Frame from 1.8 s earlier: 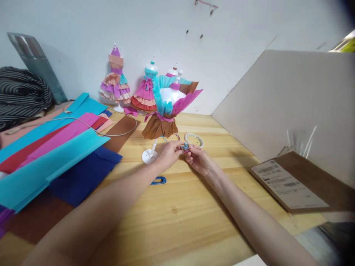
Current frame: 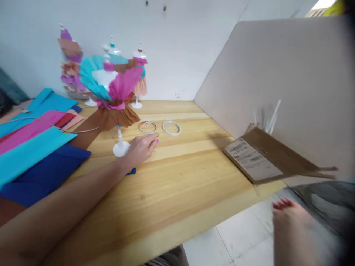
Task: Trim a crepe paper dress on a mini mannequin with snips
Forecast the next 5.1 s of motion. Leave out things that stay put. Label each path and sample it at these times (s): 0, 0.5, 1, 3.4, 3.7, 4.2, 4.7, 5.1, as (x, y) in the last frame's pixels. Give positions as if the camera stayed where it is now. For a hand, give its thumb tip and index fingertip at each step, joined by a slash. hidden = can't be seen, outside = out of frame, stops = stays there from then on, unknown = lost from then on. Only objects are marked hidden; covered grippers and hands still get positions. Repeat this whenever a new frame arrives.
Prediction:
mini mannequin in turquoise, pink and brown crepe dress: (113, 102) (113, 102) (113, 102) hidden (121, 107) (158, 107) (129, 147) (144, 124)
small pink paper scrap: hidden (169, 147) (152, 126) hidden hidden hidden hidden hidden
left hand: (157, 141)/(161, 136) (167, 145)/(168, 151) (152, 130)/(150, 138) (73, 104)/(60, 145) (73, 99)/(82, 115) (115, 154)/(104, 169) (106, 166)/(101, 178) (122, 162)/(120, 141)

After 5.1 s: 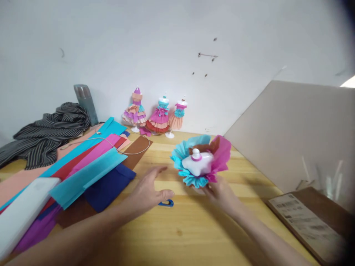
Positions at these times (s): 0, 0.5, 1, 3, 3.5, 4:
mini mannequin in turquoise, pink and brown crepe dress: (200, 166) (188, 167) (179, 154) hidden (187, 172) (180, 168)
blue thread snips: (165, 203) (165, 203) (165, 203) (243, 153) (240, 159) (236, 157)
left hand: (170, 190)/(167, 170) (196, 181)/(188, 163) (183, 164)/(181, 158) unknown

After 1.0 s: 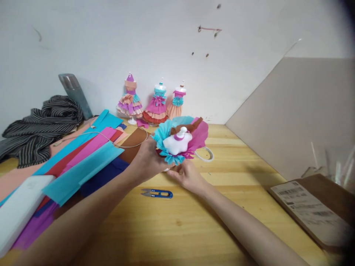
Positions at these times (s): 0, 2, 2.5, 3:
mini mannequin in turquoise, pink and brown crepe dress: (176, 146) hidden (184, 167) (177, 162)
blue thread snips: (158, 194) (253, 144) (249, 151) (243, 148)
right hand: (168, 170)/(167, 167) (243, 151)/(222, 146) (233, 158)/(220, 153) (231, 154)/(218, 153)

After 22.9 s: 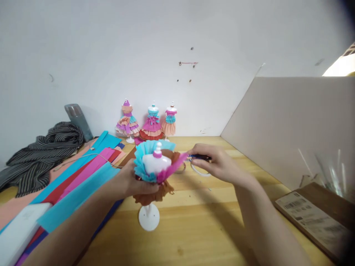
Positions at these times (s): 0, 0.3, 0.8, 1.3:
mini mannequin in turquoise, pink and brown crepe dress: (154, 176) (146, 172) (145, 165) hidden
blue thread snips: (196, 157) (189, 150) (171, 187) (174, 190)
left hand: (163, 191)/(163, 188) (158, 168)/(155, 170) (154, 164)/(150, 168) unknown
right hand: (194, 162)/(189, 160) (189, 153)/(189, 155) (176, 195)/(176, 193) (170, 191)/(174, 198)

